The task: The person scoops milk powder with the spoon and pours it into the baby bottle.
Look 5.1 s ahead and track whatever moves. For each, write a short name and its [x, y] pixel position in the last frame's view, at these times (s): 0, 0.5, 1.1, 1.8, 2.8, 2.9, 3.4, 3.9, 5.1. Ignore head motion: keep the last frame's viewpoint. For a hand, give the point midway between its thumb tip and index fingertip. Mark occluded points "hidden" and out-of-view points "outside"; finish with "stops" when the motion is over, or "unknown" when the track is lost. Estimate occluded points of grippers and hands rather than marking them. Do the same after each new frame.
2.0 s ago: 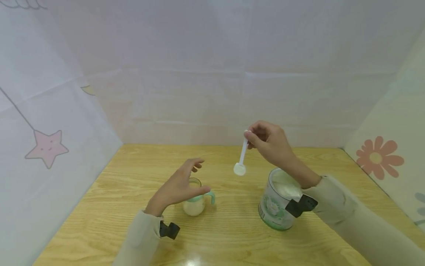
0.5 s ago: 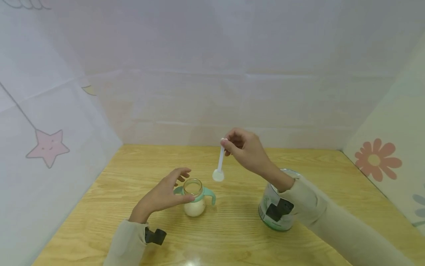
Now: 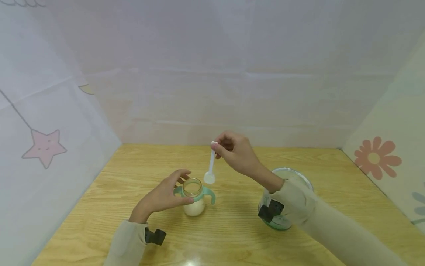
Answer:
white plastic measuring spoon: [212, 165] [205, 167] [199, 170] [198, 174] [200, 176] [200, 176] [199, 181] [199, 184] [199, 185]
right hand: [217, 148] [210, 152] [206, 158] [206, 166] [210, 173] [211, 174] [211, 181] [212, 186] [212, 191]

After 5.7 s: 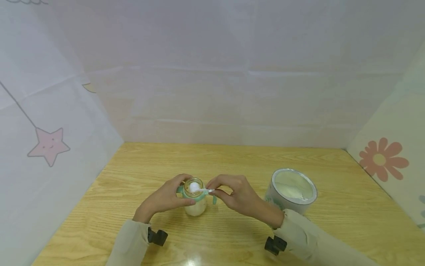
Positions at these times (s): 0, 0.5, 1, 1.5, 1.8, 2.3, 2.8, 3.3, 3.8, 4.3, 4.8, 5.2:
white plastic measuring spoon: [201, 190] [201, 188] [203, 183] [213, 180] [220, 178] [234, 175] [250, 173] [268, 171] [283, 171] [293, 174] [296, 176] [292, 179]
left hand: [199, 191] [199, 191] [203, 188] [208, 185] [212, 183] [219, 181] [229, 181] [244, 182] [254, 184] [264, 186] [272, 187] [275, 189]
right hand: [213, 193] [214, 191] [217, 187] [225, 183] [231, 179] [245, 174] [260, 171] [277, 167] [296, 164] [305, 167] [304, 170] [302, 177]

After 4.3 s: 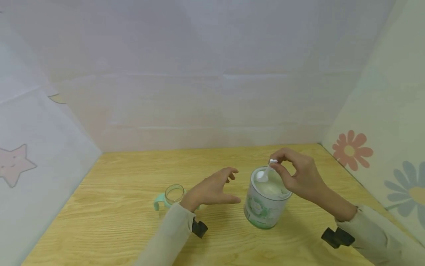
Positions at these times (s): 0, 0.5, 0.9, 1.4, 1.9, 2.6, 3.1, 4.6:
white plastic measuring spoon: [266, 172] [270, 174] [269, 177] [269, 181] [273, 186] [274, 189] [274, 188] [276, 183]
left hand: [244, 186] [252, 186] [254, 187] [257, 189] [261, 190] [266, 191] stops
right hand: [277, 165] [278, 167] [278, 174] [277, 180] [276, 186] [278, 189] [278, 186] [282, 175]

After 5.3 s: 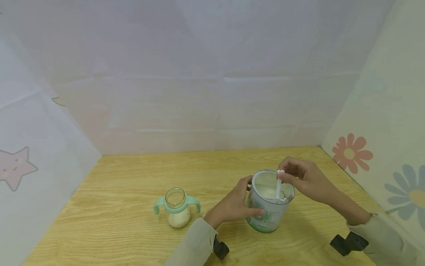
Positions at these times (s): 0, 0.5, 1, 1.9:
white plastic measuring spoon: [279, 186] [278, 183] [278, 180] [274, 170]
left hand: [266, 194] [266, 194] [266, 194] [255, 190]
right hand: [284, 178] [285, 170] [285, 164] [281, 153]

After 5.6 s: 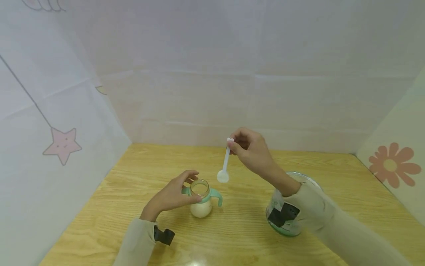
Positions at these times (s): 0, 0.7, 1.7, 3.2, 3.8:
white plastic measuring spoon: [226, 163] [212, 167] [205, 175] [207, 189] [207, 187]
right hand: [233, 144] [219, 152] [216, 169] [222, 194] [223, 193]

